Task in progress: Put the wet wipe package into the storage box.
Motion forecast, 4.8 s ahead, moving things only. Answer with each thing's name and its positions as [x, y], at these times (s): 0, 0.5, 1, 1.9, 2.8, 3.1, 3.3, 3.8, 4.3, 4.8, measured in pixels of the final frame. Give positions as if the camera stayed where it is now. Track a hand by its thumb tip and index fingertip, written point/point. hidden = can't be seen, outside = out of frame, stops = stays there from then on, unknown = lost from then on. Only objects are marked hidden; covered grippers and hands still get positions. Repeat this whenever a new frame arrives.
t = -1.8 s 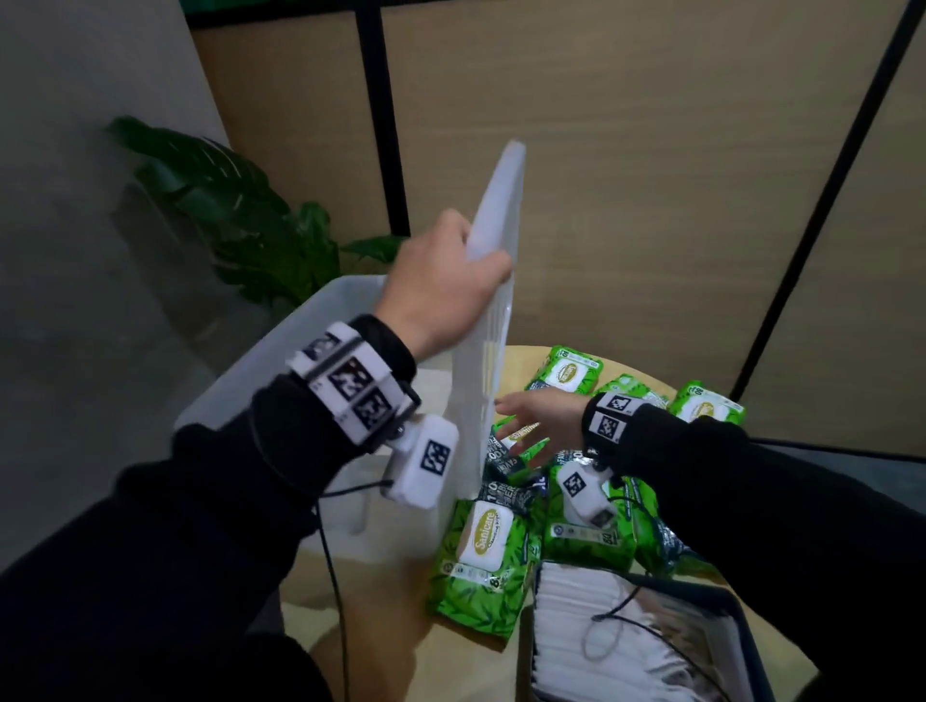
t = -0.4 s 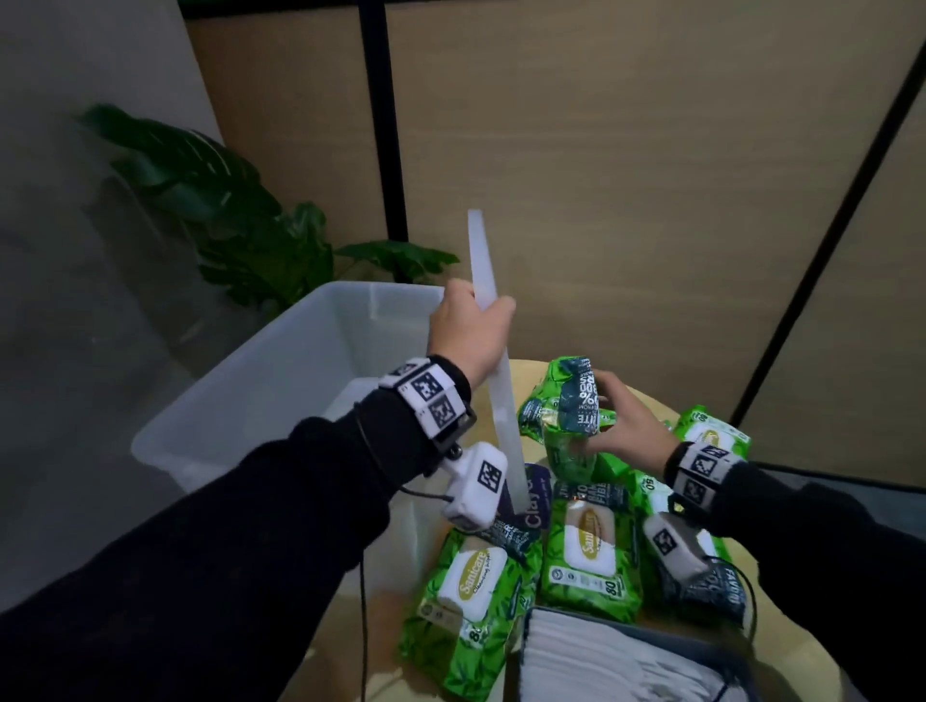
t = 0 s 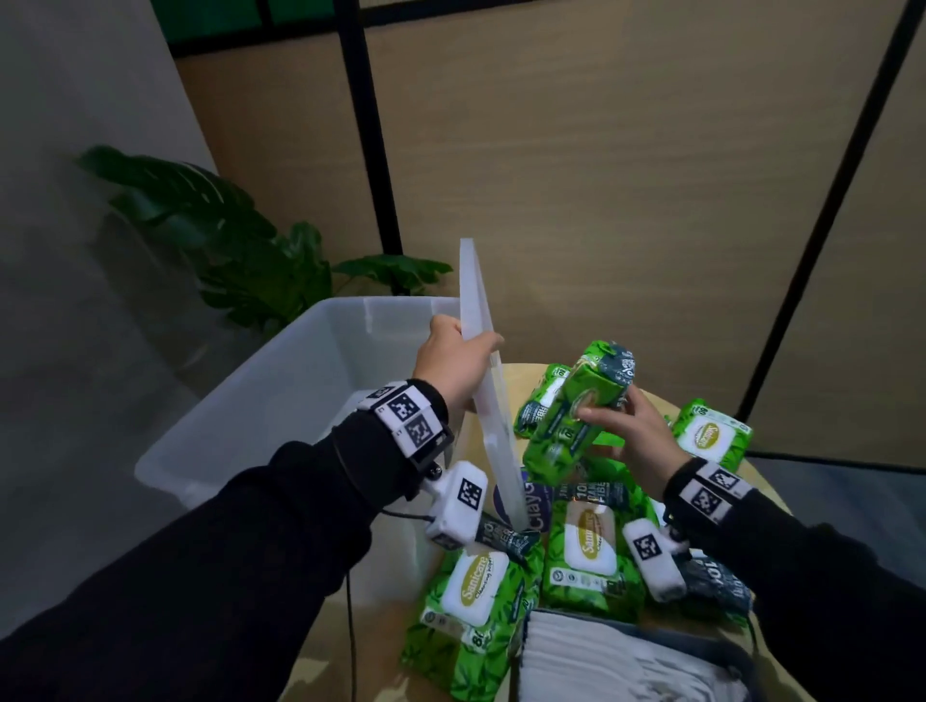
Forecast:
translucent plastic lid: [488, 384] [495, 398] [495, 398] [495, 398] [495, 398] [495, 398] [520, 362] [511, 370] [481, 371] [481, 369]
green wet wipe package: [579, 411] [640, 389] [654, 332] [365, 298] [432, 364] [403, 352] stops
green wet wipe package: [541, 401] [541, 401] [541, 401] [541, 401] [574, 320] [584, 296] [564, 285] [563, 299] [594, 294] [395, 170]
left hand: [492, 329]/[468, 334] [621, 366]/[580, 254] [610, 347]/[559, 300] [359, 318]/[355, 274] [424, 381]/[422, 358] [487, 287]/[480, 305] [539, 270]/[516, 270] [518, 292]/[509, 284] [498, 288]/[458, 261] [403, 220]/[398, 143]
right hand: [576, 416]/[590, 387] [647, 353]/[618, 381] [608, 399]/[591, 376] [579, 361]/[587, 368] unknown

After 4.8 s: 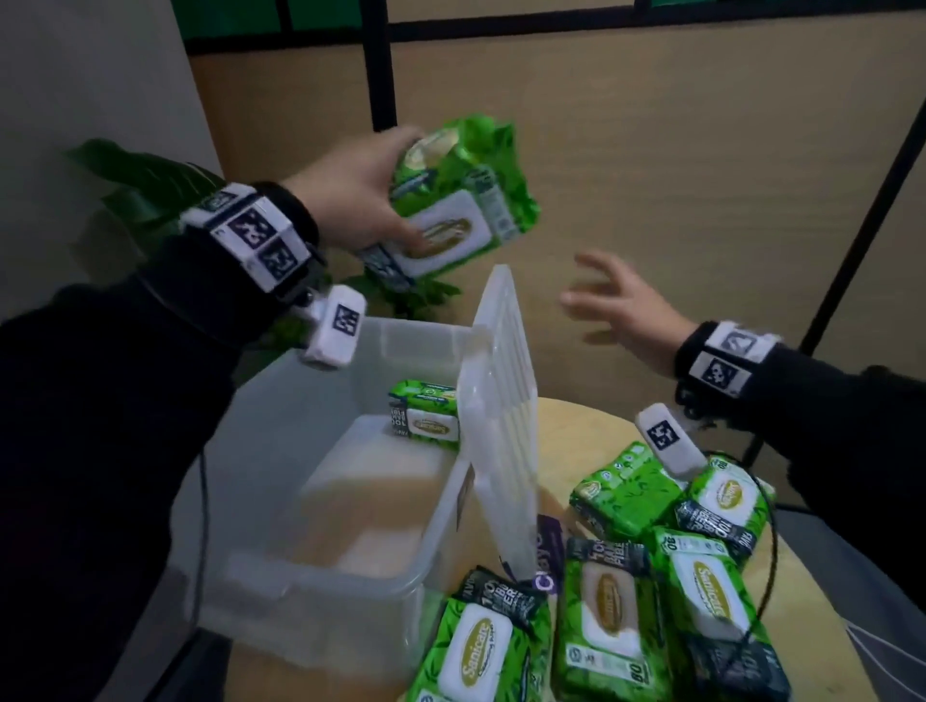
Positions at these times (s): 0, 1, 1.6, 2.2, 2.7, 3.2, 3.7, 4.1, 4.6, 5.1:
green wet wipe package: [451, 203] [422, 430] stops
green wet wipe package: [625, 492] [615, 418] [606, 281] [467, 259] [387, 400] [418, 459] stops
green wet wipe package: [611, 615] [611, 615] [611, 615] [611, 615] [611, 615] [609, 627] [631, 478] [511, 293] [411, 325] [352, 435]
left hand: [435, 250]/[436, 166] [431, 378]/[435, 355] [603, 310]/[608, 261] [466, 288]/[514, 115] [379, 420]/[387, 365] [406, 459]/[426, 421] [423, 290]/[418, 281] [531, 328]/[501, 271] [407, 336]/[433, 215] [356, 457]/[360, 407]
right hand: [557, 304]/[572, 260] [640, 456]/[617, 394] [646, 291]/[567, 257] [506, 291]/[506, 216] [581, 527]/[585, 498] [594, 611]/[595, 575] [635, 439]/[643, 388] [561, 234]/[581, 179] [490, 303]/[485, 261] [711, 485]/[749, 505]

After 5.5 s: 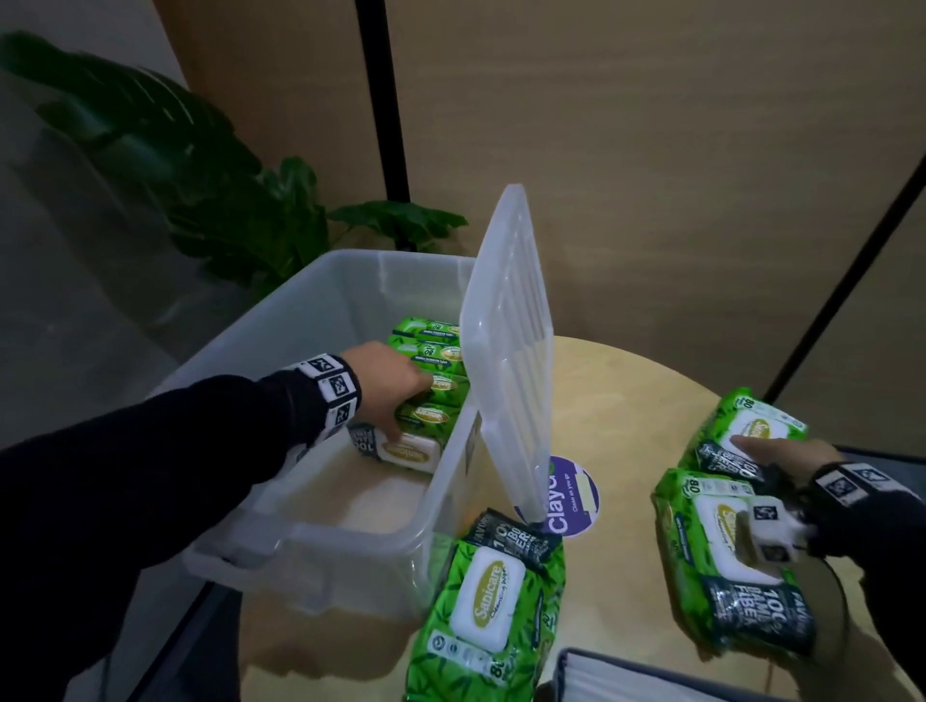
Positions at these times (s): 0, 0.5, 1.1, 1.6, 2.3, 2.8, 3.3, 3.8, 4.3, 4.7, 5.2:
blue-gray tray of white masks: [658, 682] [658, 682] [658, 682] [658, 682] [658, 682] [658, 682] [658, 682] [658, 682] outside outside outside
green wet wipe package: [744, 440] [772, 309] [321, 12] [366, 442] [371, 456] stops
green wet wipe package: [734, 560] [734, 560] [734, 560] [732, 561] [716, 421] [268, 282] [336, 478] [355, 490] [345, 490] stops
green wet wipe package: [486, 608] [486, 608] [486, 608] [486, 608] [486, 608] [486, 608] [486, 608] [486, 608] [514, 640] [526, 630] [533, 678]
left hand: [398, 442]/[409, 395] [377, 182]/[358, 177] [349, 100]/outside [357, 453]/[391, 400] [395, 356]/[364, 347] [319, 323]/[320, 194] [349, 494]/[398, 430] [397, 478]/[401, 457] [507, 606]/[531, 566] [538, 673]/[518, 614] outside/[533, 642]
right hand: [727, 447]/[763, 475] [735, 324]/[771, 287] [644, 342]/[627, 242] [672, 515]/[721, 506] [700, 364]/[740, 335] [394, 293]/[491, 201] [377, 559]/[386, 534] [405, 544]/[394, 514] [627, 658]/[601, 674] [674, 606]/[627, 632] [620, 545]/[612, 533]

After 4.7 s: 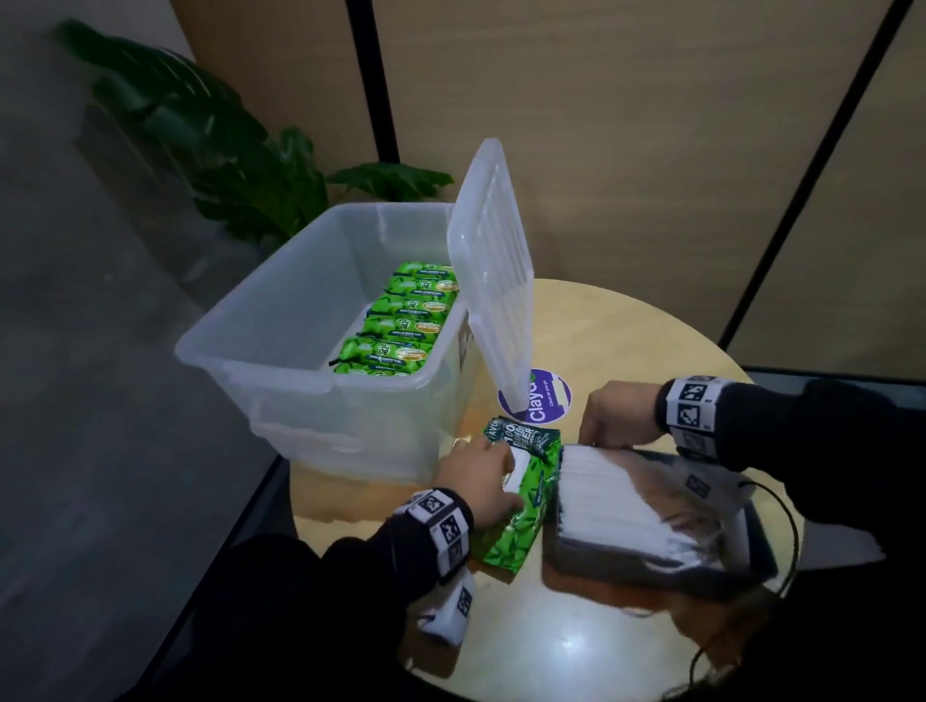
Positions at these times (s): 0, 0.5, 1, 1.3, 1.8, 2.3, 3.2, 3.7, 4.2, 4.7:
blue-gray tray of white masks: [654, 518] [658, 478] stops
green wet wipe package: [514, 489] [518, 507] [387, 138] [325, 234] [361, 367] [357, 383] stops
left hand: [520, 499]/[505, 465] [538, 501]/[515, 473] [407, 166]/outside [315, 221]/[318, 169] [356, 384]/[376, 365] [379, 375]/[357, 369] [389, 321]/[361, 356] [383, 284]/[373, 335] [398, 261]/[399, 299] [420, 260]/[420, 288]
right hand: [615, 438]/[584, 463] [572, 389]/[568, 385] [447, 248]/[456, 205] [356, 255]/[370, 232] [399, 387]/[409, 359] [393, 391]/[394, 379] stops

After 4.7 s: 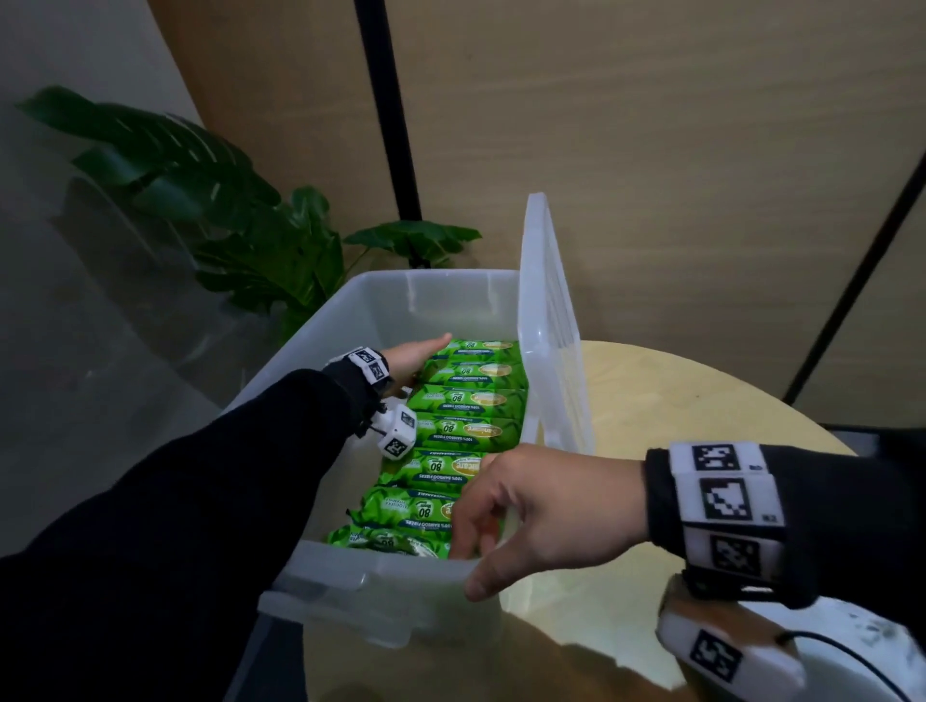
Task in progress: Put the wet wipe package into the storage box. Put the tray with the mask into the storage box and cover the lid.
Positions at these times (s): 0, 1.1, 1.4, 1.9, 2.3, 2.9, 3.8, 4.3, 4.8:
translucent plastic lid: [551, 333] [551, 333] [551, 333] [551, 333] [551, 333] [551, 333] [573, 326] [386, 394] [450, 390]
translucent storage box: [405, 463] [405, 463] [405, 463] [405, 463] [405, 463] [405, 463] [405, 463] [405, 463] [469, 539]
blue-gray tray of white masks: [854, 644] [880, 682] [925, 463] [389, 253] [392, 363] [378, 407] [364, 475] hidden hidden
left hand: [457, 340]/[454, 369] outside/[895, 575] outside/[823, 350] [431, 276]/[352, 249] [419, 397]/[387, 369] [405, 429]/[383, 417] [529, 260]/[518, 250] [191, 441]/[216, 428] [308, 499]/[318, 476]
right hand: [463, 590]/[461, 567] outside/[909, 461] outside [432, 607]/[455, 549] [432, 608]/[467, 559] [441, 620]/[479, 565] [640, 459]/[621, 467] [505, 473]/[517, 494] [618, 412]/[613, 453]

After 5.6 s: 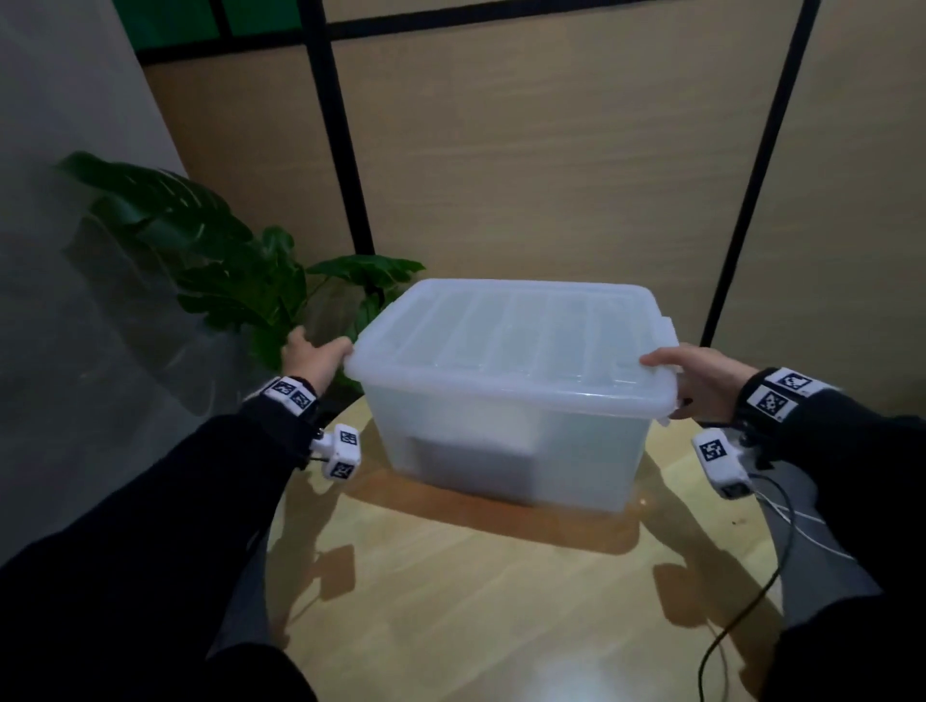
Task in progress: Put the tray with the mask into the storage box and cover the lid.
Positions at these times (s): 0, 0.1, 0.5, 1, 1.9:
blue-gray tray of white masks: [470, 466] [480, 463] [490, 481] [484, 478] [486, 471]
left hand: [352, 346]/[314, 341] [364, 353]/[365, 356] [369, 387]/[376, 380] [372, 371]/[375, 378] [412, 350]/[399, 316]
right hand: [640, 366]/[640, 368] [639, 349]/[645, 364] [653, 354]/[665, 369] [653, 351]/[663, 347] [583, 353]/[601, 353]

